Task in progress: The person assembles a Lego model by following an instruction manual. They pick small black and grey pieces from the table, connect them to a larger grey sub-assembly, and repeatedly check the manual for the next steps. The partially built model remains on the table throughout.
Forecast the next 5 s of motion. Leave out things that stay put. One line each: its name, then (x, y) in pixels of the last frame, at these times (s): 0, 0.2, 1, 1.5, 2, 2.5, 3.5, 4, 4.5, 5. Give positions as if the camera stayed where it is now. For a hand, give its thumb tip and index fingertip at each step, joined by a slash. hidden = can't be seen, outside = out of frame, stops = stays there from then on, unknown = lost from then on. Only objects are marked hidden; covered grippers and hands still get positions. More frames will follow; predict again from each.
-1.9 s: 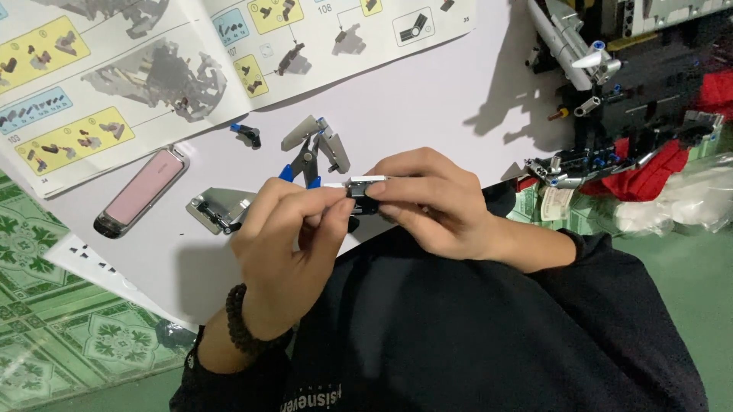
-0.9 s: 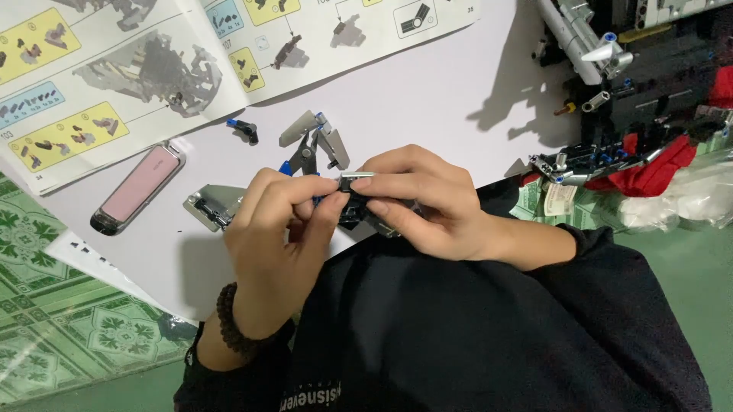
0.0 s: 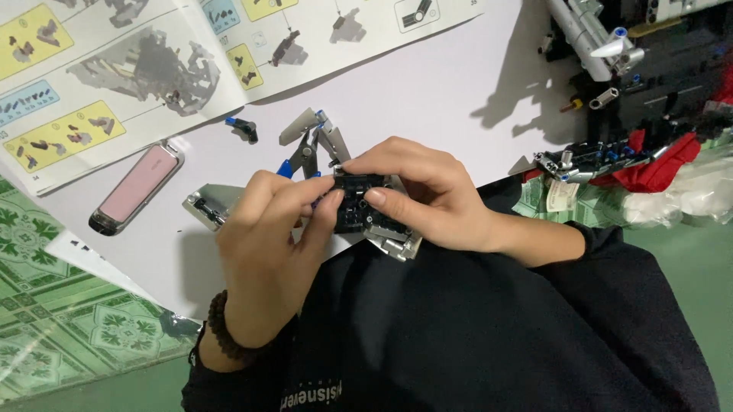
grey and black Lego sub-assembly: (371, 212) (370, 210) (372, 218) (381, 234) (388, 228) (393, 232) (388, 231) (390, 232) stops
left hand: (336, 196)/(328, 180) (330, 187)/(328, 179) (345, 199)/(322, 183) (350, 207)/(339, 188) (356, 229)/(349, 202) (357, 223)/(338, 206) (349, 214)/(339, 207) (346, 213)/(345, 201) (351, 211)/(340, 209) (347, 229)/(346, 217)
right hand: (373, 198)/(352, 170) (373, 196)/(352, 169) (374, 204)/(350, 184) (380, 250)/(355, 199) (391, 244)/(375, 201) (397, 240)/(379, 196) (386, 241)/(364, 197) (391, 252)/(359, 198) (399, 258)/(364, 211) (399, 255)/(363, 203)

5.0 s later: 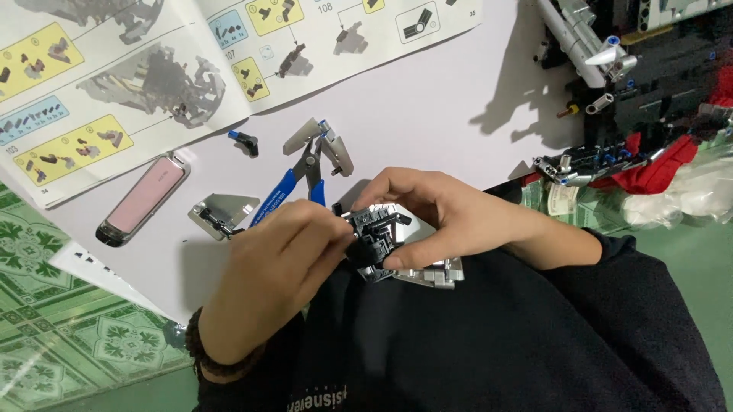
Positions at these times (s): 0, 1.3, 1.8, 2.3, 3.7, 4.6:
left hand: (347, 243)/(345, 232) (356, 237)/(356, 229) (344, 238)/(338, 230) (346, 236)/(348, 214) (353, 227)/(365, 201) (347, 225)/(358, 206)
right hand: (397, 268)/(362, 218) (399, 272)/(379, 216) (403, 267)/(376, 205) (402, 263)/(374, 199) (403, 263)/(370, 202) (400, 260)/(367, 195)

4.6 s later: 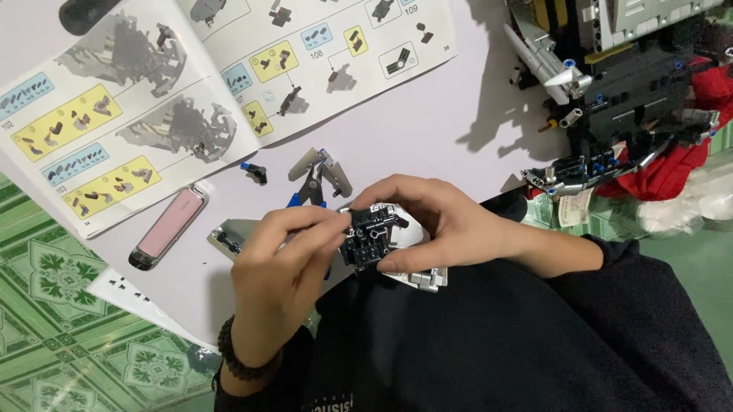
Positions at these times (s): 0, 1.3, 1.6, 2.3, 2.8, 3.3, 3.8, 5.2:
grey and black Lego sub-assembly: (385, 243) (350, 240) (353, 236) (360, 247) (370, 242) (384, 246) (394, 248) (396, 243)
left hand: (340, 238)/(348, 219) (326, 224)/(337, 224) (340, 239)/(341, 226) (329, 239)/(321, 231) (335, 228)/(324, 203) (347, 219)/(344, 213) (346, 233)/(354, 214) (363, 235)/(353, 211)
right hand: (390, 269)/(357, 210) (355, 238)/(348, 231) (355, 231)/(349, 228) (361, 271)/(342, 222) (376, 269)/(344, 215) (392, 264)/(350, 217) (404, 257)/(362, 223) (403, 272)/(365, 217)

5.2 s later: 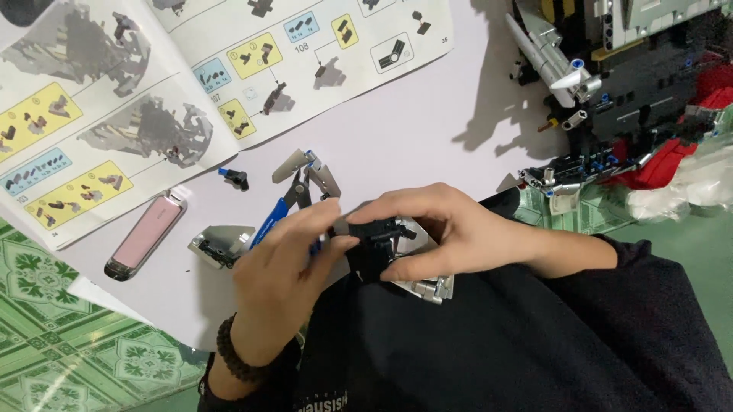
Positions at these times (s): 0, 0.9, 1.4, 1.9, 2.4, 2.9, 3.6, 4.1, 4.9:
grey and black Lego sub-assembly: (389, 252) (388, 250) (395, 186) (364, 128) (390, 120) stops
small black angled Lego piece: hidden hidden (339, 246) (339, 246) (349, 228) (354, 238) (344, 215) stops
left hand: (354, 241)/(343, 217) (350, 250)/(346, 231) (342, 341)/(354, 333) outside outside (333, 285)/(333, 271) (336, 231)/(330, 232) (329, 235)/(327, 238) (280, 291)/(288, 273)
right hand: (397, 279)/(355, 223) (394, 279)/(372, 234) (394, 217)/(390, 158) (389, 173)/(370, 160) (359, 251)/(356, 249) (368, 261)/(350, 248) (429, 200)/(427, 188) (423, 214)/(414, 202) (395, 263)/(386, 263)

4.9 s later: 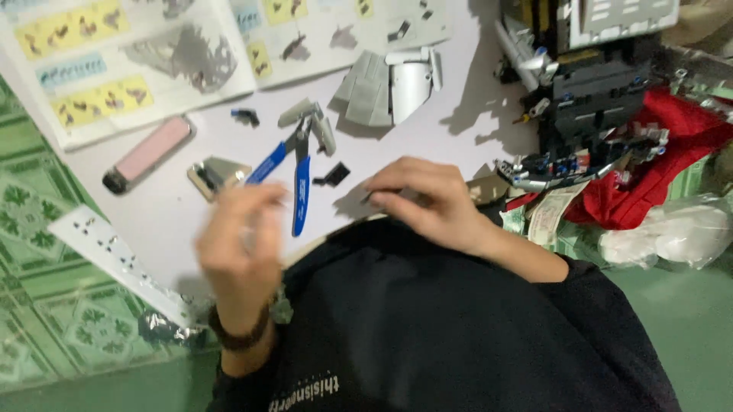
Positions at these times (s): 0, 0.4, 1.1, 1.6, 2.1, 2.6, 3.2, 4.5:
grey and black Lego sub-assembly: (389, 88) (389, 88) (381, 106) (383, 110) (380, 125) (387, 140) (393, 154) (380, 165)
small black angled Lego piece: (334, 175) (334, 175) (334, 175) (334, 175) (334, 175) (334, 175) (335, 188) (317, 166)
tiny silver Lego piece: (366, 197) (338, 198) hidden hidden hidden hidden hidden hidden
left hand: (269, 208)/(281, 191) (340, 200)/(338, 193) (316, 152)/(316, 131) (318, 132)/(336, 126) (257, 153)/(257, 138) (323, 171)/(312, 143) (332, 194)/(332, 166) (309, 164)/(309, 149)
right hand: (374, 200)/(366, 196) (346, 196)/(341, 187) (379, 128)/(388, 67) (401, 127)/(385, 72) (376, 144)/(377, 81) (376, 168)/(375, 114) (405, 174)/(368, 135) (388, 171)/(354, 152)

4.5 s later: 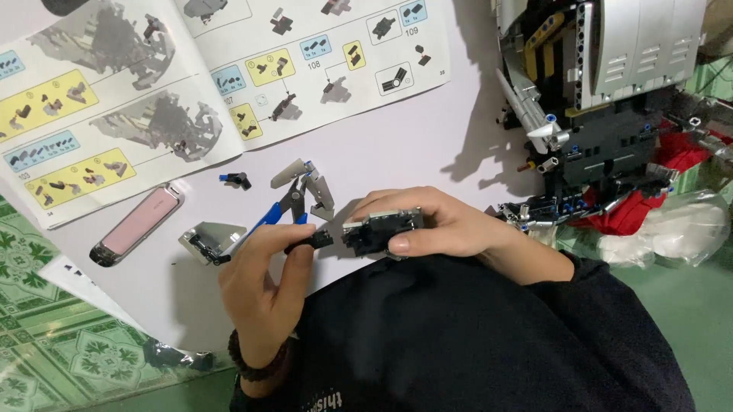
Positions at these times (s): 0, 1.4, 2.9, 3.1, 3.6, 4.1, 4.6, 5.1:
grey and black Lego sub-assembly: (384, 231) (385, 237) (400, 210) (404, 207) (400, 209) (381, 222) (381, 226) (374, 232)
small black angled Lego piece: (317, 240) (315, 255) (352, 258) (347, 240) (336, 242) (338, 240) (341, 235) (336, 243)
left hand: (310, 246)/(307, 231) (307, 252)/(297, 233) (339, 269)/(333, 258) (340, 251)/(328, 244) (331, 250)/(324, 239) (324, 243)/(327, 235) (323, 241)/(331, 229) (324, 244)/(327, 235)
right hand: (394, 249)/(356, 229) (387, 269)/(360, 245) (400, 235)/(388, 191) (403, 230)/(397, 184) (391, 228)/(387, 176) (384, 243)/(373, 193) (385, 246)/(368, 199) (381, 254)/(363, 216)

